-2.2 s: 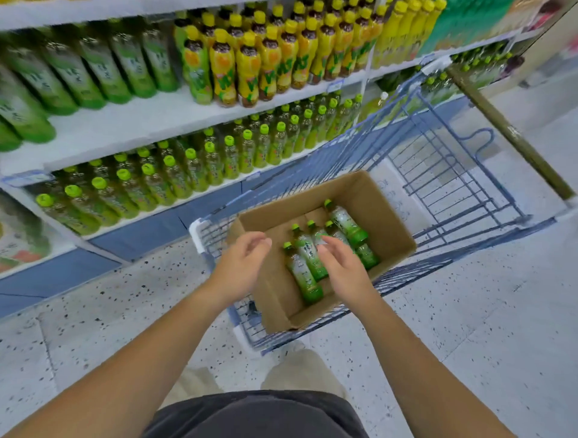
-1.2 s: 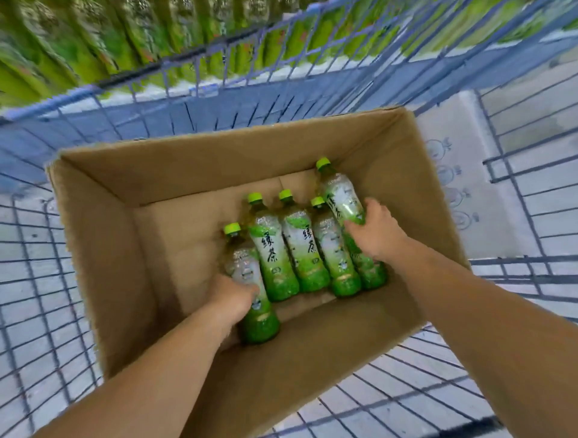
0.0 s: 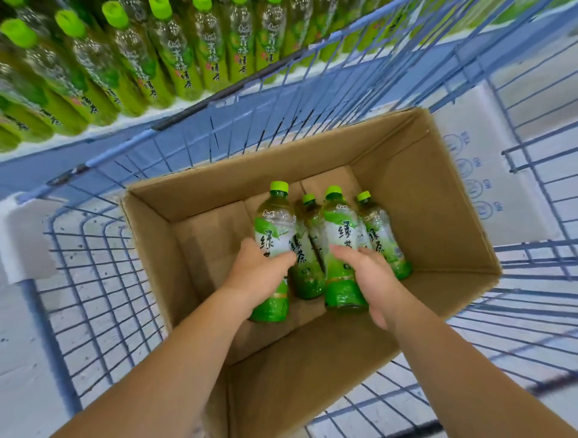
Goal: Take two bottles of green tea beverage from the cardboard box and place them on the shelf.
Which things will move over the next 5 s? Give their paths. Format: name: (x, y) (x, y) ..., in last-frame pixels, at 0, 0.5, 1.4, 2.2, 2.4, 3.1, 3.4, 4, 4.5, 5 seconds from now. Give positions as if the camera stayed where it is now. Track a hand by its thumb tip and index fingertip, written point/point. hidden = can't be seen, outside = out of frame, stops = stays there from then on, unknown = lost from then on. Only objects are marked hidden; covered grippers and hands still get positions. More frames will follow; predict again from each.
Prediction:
green tea bottle: (274, 252) (261, 228) outside outside outside outside outside outside outside outside
green tea bottle: (340, 248) (331, 249) outside outside outside outside outside outside outside outside
left hand: (293, 256)/(273, 250) (286, 243)/(262, 218) outside outside outside outside outside outside outside outside
right hand: (330, 248)/(338, 246) (309, 255)/(316, 247) outside outside outside outside outside outside outside outside

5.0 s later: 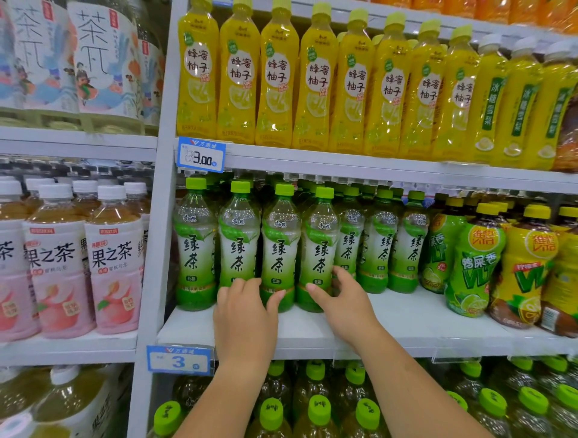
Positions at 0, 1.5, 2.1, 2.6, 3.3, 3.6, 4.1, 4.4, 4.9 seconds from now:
left hand: (282, 287)/(260, 279) (269, 286)/(258, 285) (262, 284)/(263, 301) (415, 174)/(346, 285) unknown
right hand: (308, 281)/(329, 259) (320, 286)/(330, 286) (364, 318)/(371, 338) unknown

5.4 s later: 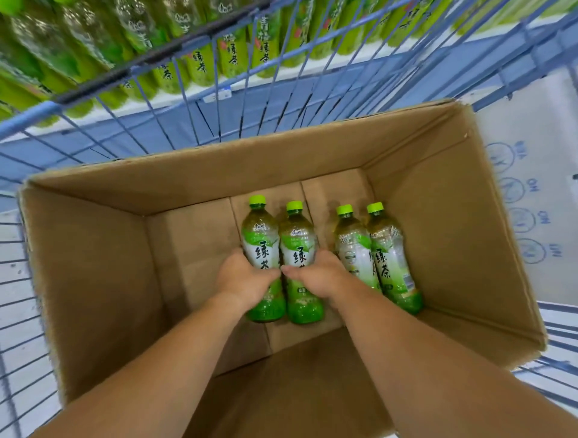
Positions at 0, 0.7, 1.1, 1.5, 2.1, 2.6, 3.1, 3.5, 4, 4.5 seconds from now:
green tea bottle: (263, 259) (213, 275) hidden hidden hidden hidden outside outside outside outside
green tea bottle: (301, 263) (299, 302) hidden hidden hidden hidden outside outside outside outside
left hand: (278, 272)/(262, 261) (241, 304)/(208, 269) unknown
right hand: (279, 269)/(296, 262) (274, 297)/(296, 287) unknown

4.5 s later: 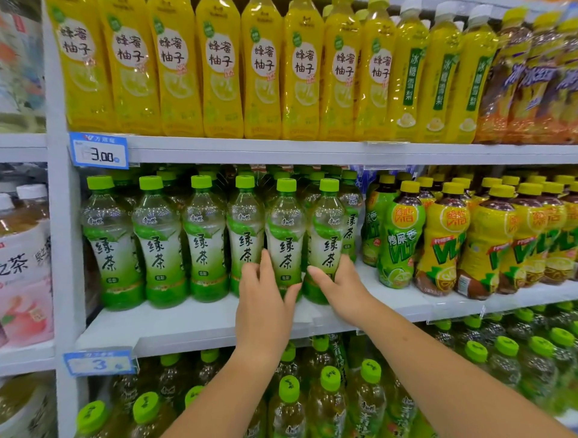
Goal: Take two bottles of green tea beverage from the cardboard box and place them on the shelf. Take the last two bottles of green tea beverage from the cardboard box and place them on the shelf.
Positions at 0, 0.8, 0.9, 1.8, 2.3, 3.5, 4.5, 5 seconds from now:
left hand: (298, 281)/(260, 247) (298, 274)/(265, 250) (295, 275)/(264, 251) (291, 274)/(266, 257) (293, 286)/(272, 272) (168, 427)/(182, 427) unknown
right hand: (306, 270)/(323, 258) (312, 274)/(321, 258) (313, 274)/(321, 260) (318, 273)/(321, 265) (316, 281)/(327, 267) (395, 408)/(401, 389) unknown

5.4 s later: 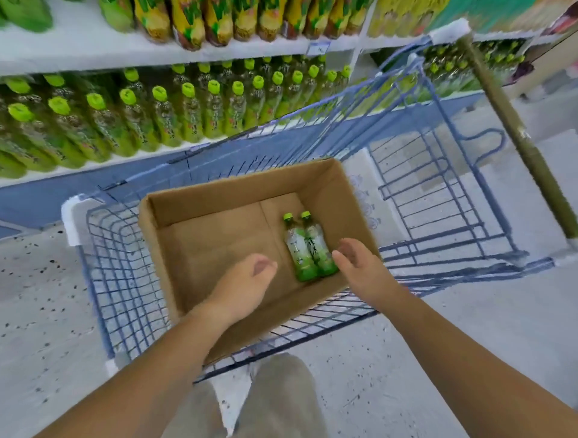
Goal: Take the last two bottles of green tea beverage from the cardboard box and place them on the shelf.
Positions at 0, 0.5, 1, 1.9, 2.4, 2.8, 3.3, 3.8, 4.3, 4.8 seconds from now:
green tea bottle: (299, 247) (300, 247) (298, 248) (274, 239) (169, 258) outside outside outside outside outside
green tea bottle: (318, 244) (318, 242) (316, 247) (320, 237) (275, 222) (33, 227) outside outside (1, 0) outside
left hand: (277, 257)/(274, 257) (301, 252)/(292, 244) (311, 255)/(292, 241) (292, 256)/(281, 242) (203, 298)/(173, 262) outside outside outside outside outside
right hand: (334, 249)/(337, 239) (323, 235)/(327, 239) (313, 254)/(319, 247) (314, 246)/(323, 238) (259, 246)/(272, 216) outside outside outside outside outside

